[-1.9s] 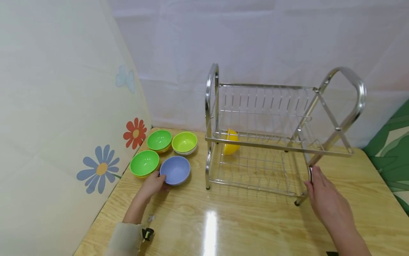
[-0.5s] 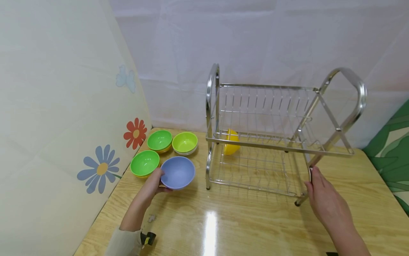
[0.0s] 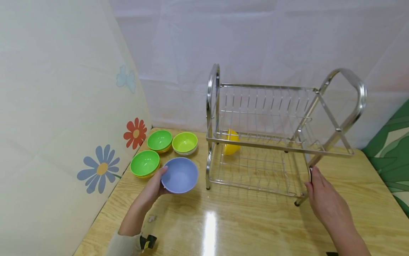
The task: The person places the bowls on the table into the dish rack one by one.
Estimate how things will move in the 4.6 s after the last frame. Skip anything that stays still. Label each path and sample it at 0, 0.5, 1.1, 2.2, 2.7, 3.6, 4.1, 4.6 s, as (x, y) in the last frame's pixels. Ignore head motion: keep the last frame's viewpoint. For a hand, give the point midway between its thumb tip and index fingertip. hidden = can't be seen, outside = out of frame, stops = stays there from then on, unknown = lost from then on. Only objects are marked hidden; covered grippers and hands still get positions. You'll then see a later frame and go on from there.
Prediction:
blue bowl: (180, 176) (187, 179) (198, 182) (229, 185) (241, 185) (247, 188) (246, 190) (257, 180)
left hand: (170, 167) (175, 172) (187, 174) (218, 174) (230, 174) (238, 178) (238, 179) (230, 172)
right hand: (315, 175) (315, 175) (315, 175) (281, 179) (269, 181) (266, 182) (264, 182) (273, 171)

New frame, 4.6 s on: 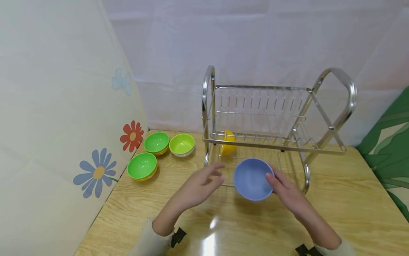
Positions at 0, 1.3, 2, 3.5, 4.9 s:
blue bowl: (254, 180) (258, 154) (254, 146) (243, 143) hidden
left hand: (227, 172) (218, 135) stops
right hand: (270, 170) (269, 144) (265, 137) (245, 136) unknown

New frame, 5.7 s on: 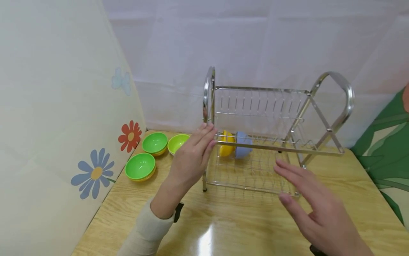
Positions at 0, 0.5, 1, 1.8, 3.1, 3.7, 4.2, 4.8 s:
lime green bowl: (178, 143) (178, 143) (178, 143) (178, 143) (178, 143) (178, 143) (178, 143) (187, 144)
left hand: (218, 137) (218, 137) (217, 137) (188, 145) (169, 146) (171, 148) (170, 151) (171, 152)
right hand: (280, 177) (331, 146) (324, 140) unknown

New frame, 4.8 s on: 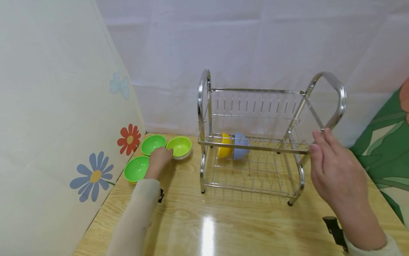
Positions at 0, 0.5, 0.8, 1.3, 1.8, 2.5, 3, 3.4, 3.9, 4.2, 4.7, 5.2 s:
lime green bowl: (179, 146) (179, 146) (179, 146) (178, 146) (176, 143) (173, 143) (171, 146) (173, 149) (175, 152) (174, 154) (174, 155) (175, 157)
left hand: (169, 154) (169, 155) (169, 154) (167, 153) (165, 150) (163, 144) (164, 150) (166, 152) (168, 156) stops

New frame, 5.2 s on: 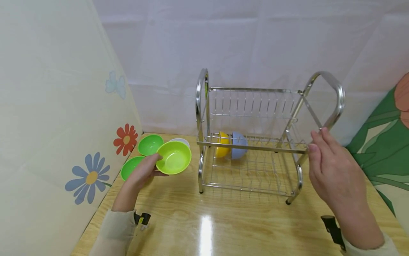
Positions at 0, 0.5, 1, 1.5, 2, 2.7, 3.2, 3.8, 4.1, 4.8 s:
lime green bowl: (173, 158) (176, 160) (179, 161) (185, 164) (189, 168) (197, 173) (204, 177) (211, 181) (215, 182) (224, 187)
left hand: (166, 158) (169, 159) (171, 161) (176, 165) (180, 168) (189, 168) (195, 173) (202, 177) (207, 179) (216, 183)

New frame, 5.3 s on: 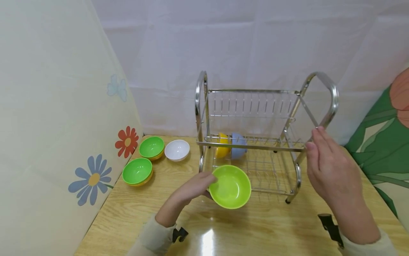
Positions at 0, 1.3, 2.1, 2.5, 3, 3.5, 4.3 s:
lime green bowl: (230, 187) (240, 188) (244, 184) (246, 185) (245, 186) (249, 182) (262, 163)
left hand: (222, 184) (233, 185) (236, 183) (238, 183) (238, 185) (234, 179) (192, 140)
right hand: (315, 136) (334, 162) (266, 178) (261, 180) (261, 180) (264, 176) (278, 152)

